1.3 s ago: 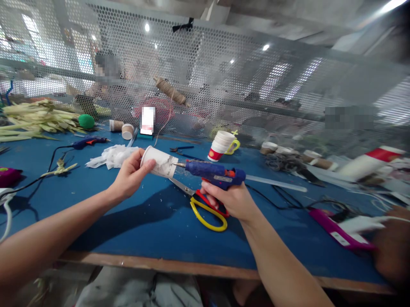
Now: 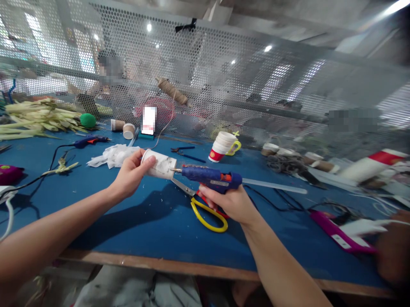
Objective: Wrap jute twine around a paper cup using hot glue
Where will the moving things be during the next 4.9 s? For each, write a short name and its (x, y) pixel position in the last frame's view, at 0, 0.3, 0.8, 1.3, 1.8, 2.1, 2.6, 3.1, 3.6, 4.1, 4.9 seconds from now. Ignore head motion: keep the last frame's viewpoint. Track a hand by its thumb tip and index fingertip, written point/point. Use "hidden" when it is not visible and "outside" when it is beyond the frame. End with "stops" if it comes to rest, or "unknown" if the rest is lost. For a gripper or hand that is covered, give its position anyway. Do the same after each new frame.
white paper cup: (160, 165) (161, 165) (162, 166) (163, 164) (158, 162) (158, 178) (160, 181) (162, 184) (166, 181) (165, 180) (168, 178)
blue hot glue gun: (213, 177) (215, 173) (214, 170) (219, 168) (217, 161) (209, 165) (202, 167) (206, 168) (206, 167) (206, 167) (210, 167)
red and yellow scissors: (201, 203) (201, 203) (201, 203) (201, 203) (201, 203) (201, 203) (201, 203) (211, 200) stops
left hand: (155, 157)/(150, 162) (155, 159)/(150, 164) (155, 161)/(150, 166) (156, 164)/(152, 166) (153, 156)/(150, 158) (159, 165)/(155, 171) (162, 170)/(157, 175) (166, 174)/(160, 178) (169, 173)/(164, 176) (165, 171)/(161, 177) (127, 164)/(126, 166)
right hand: (198, 187)/(202, 195) (201, 182)/(203, 193) (200, 180)/(202, 192) (203, 177)/(204, 188) (206, 169)/(206, 169) (203, 167)/(205, 173) (200, 170)/(207, 172) (200, 187)/(205, 189) (210, 173)/(214, 176) (210, 172)/(213, 174) (212, 168)/(217, 169)

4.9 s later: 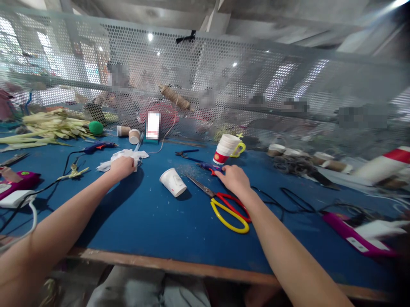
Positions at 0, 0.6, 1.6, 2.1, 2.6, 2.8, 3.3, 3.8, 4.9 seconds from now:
white paper cup: (173, 182) (173, 182) (172, 186) (178, 170) (180, 182) (180, 183) (175, 185) (172, 188) (172, 188)
jute twine strand: (173, 125) (183, 134) (178, 144) (180, 142) (184, 146) (187, 147) (182, 148) stops
left hand: (134, 169)/(132, 170) (185, 158)/(183, 156) (170, 178)/(174, 178) (173, 169)/(177, 162) (177, 174)/(181, 172) (178, 177)/(182, 173) (174, 180)/(179, 174) (172, 181)/(175, 175) (172, 192)/(174, 188)
right hand: (217, 171)/(221, 171) (183, 153)/(178, 157) (189, 186)/(186, 188) (203, 173)/(205, 176) (197, 189)/(198, 193) (197, 190)/(198, 193) (192, 191)/(192, 193) (183, 192)/(184, 195) (183, 193)/(183, 196)

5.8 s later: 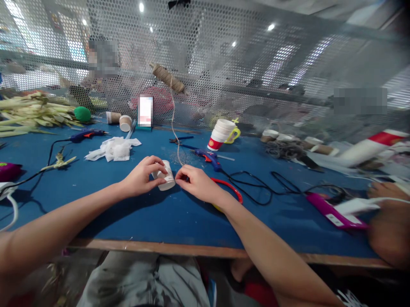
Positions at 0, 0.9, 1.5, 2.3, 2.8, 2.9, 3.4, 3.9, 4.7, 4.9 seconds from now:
jute twine strand: (176, 136) (172, 136) (172, 136) (168, 137) (177, 133) (178, 134) (183, 132) (180, 131) stops
left hand: (164, 179)/(166, 174) (165, 179)/(166, 175) (165, 180)/(166, 174) (167, 183)/(162, 159) (167, 188)/(159, 153) (168, 189)/(159, 154) (168, 189)/(159, 153) (167, 189)/(154, 152) (166, 188)/(155, 154) (166, 188)/(157, 156)
right hand: (178, 180)/(177, 183) (179, 182)/(177, 186) (178, 182)/(176, 186) (183, 170)/(183, 178) (184, 169)/(183, 170) (185, 169)/(185, 171) (188, 166)/(190, 168) (183, 166)/(185, 170) stops

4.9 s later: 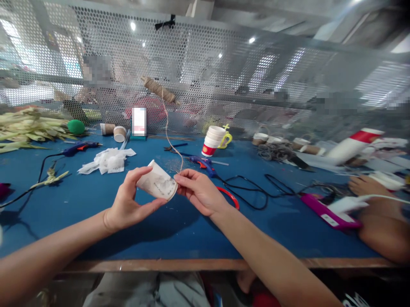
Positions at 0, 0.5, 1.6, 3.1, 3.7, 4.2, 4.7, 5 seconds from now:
jute twine strand: (168, 141) (170, 142) (159, 145) stops
left hand: (160, 200)/(149, 168) (168, 181)/(171, 178) (155, 171)/(157, 167) (161, 186)/(165, 179) (159, 178)/(161, 173) (160, 183)/(164, 177) (158, 176)/(160, 171) (158, 175)/(158, 171)
right hand: (174, 177)/(180, 178) (172, 178)/(179, 176) (172, 187)/(173, 190) (174, 187)/(175, 191) (174, 187)/(172, 190) (175, 186)/(173, 191) (174, 185)/(172, 190) (173, 189)/(172, 192)

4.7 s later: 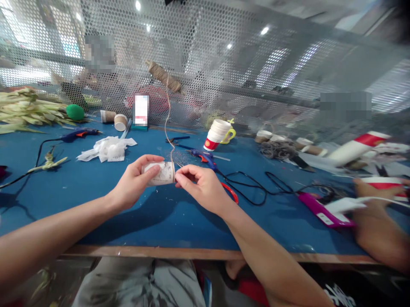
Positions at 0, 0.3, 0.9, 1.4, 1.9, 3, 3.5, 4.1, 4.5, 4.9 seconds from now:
jute twine strand: (167, 135) (165, 135) (165, 135) (169, 135) (171, 135) (178, 135) (169, 136) (174, 136) (168, 135) (168, 130)
left hand: (161, 166)/(162, 162) (161, 166)/(161, 162) (161, 167)/(162, 162) (164, 175)/(166, 168) (163, 178)/(169, 171) (163, 173)/(166, 168) (164, 176)/(167, 170) (161, 167)/(161, 162) (161, 167)/(161, 163) (166, 176)/(160, 150)

